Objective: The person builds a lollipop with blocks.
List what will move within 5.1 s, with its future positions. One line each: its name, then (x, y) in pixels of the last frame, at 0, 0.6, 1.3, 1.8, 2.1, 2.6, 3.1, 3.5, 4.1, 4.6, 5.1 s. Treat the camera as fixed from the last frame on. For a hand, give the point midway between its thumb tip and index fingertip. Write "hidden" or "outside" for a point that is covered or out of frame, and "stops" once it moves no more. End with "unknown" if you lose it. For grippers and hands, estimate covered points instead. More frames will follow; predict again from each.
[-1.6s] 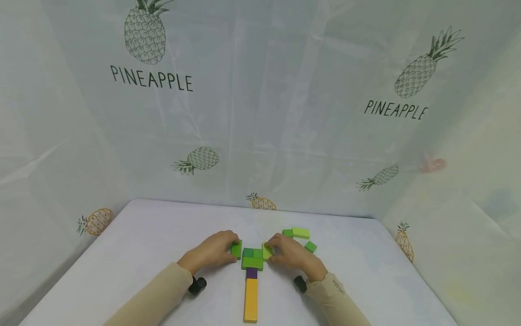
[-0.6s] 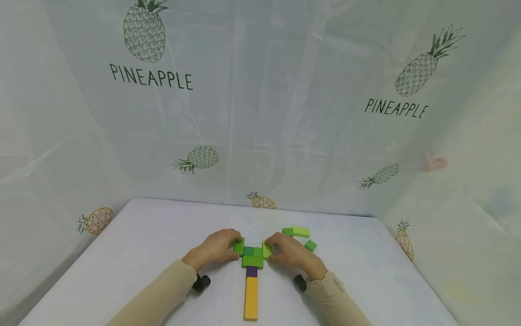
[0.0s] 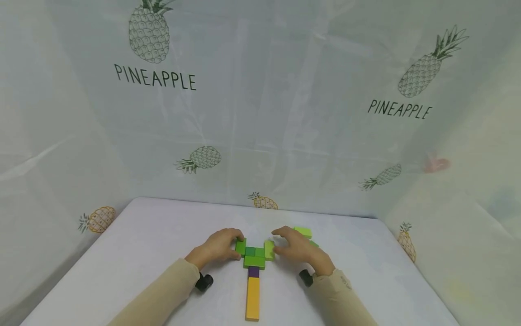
small green square block: (290, 232) (290, 232) (290, 233) (285, 235) (284, 235) (281, 235) (276, 233) (260, 234) (250, 243) stops
right hand: (275, 244) (290, 235) (291, 238) (285, 239) (283, 242) (280, 241) (277, 237) (261, 239) (249, 246) (249, 247) (257, 243)

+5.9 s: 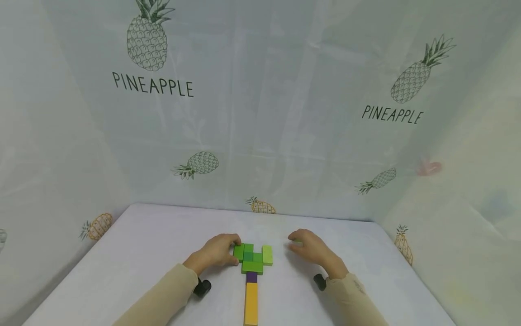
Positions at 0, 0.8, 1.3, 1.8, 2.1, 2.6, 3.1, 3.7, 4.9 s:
small green square block: hidden (309, 249) (308, 248) (304, 250) (305, 251) (299, 251) (292, 250) (267, 243) (258, 246)
right hand: (291, 247) (302, 252) (305, 255) (300, 256) (304, 257) (300, 256) (294, 254) (268, 247) (258, 250)

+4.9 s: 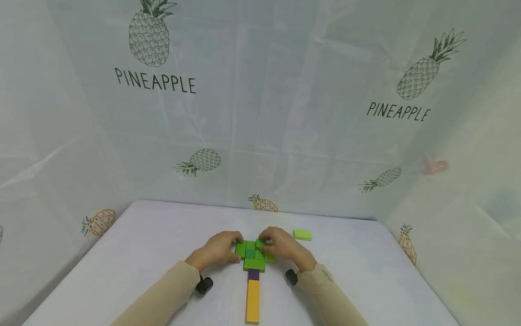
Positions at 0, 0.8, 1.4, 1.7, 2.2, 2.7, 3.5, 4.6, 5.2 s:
lime green rectangular block: (303, 235) (303, 235) (303, 235) (303, 235) (303, 235) (302, 235) (301, 235) (301, 234) (277, 233)
right hand: (260, 247) (259, 249) (271, 256) (271, 256) (271, 255) (286, 244) (299, 240) (301, 239) (277, 236)

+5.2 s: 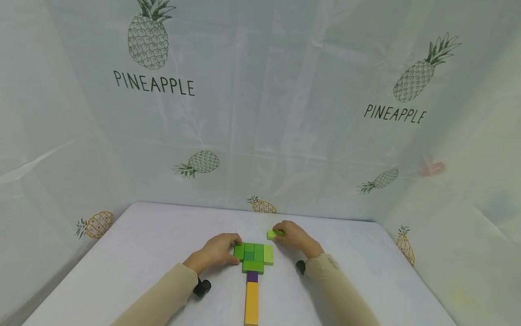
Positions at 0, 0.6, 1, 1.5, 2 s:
lime green rectangular block: (276, 235) (268, 235) (261, 236) (256, 238) hidden
right hand: (275, 238) (268, 237) (261, 238) (255, 241) unknown

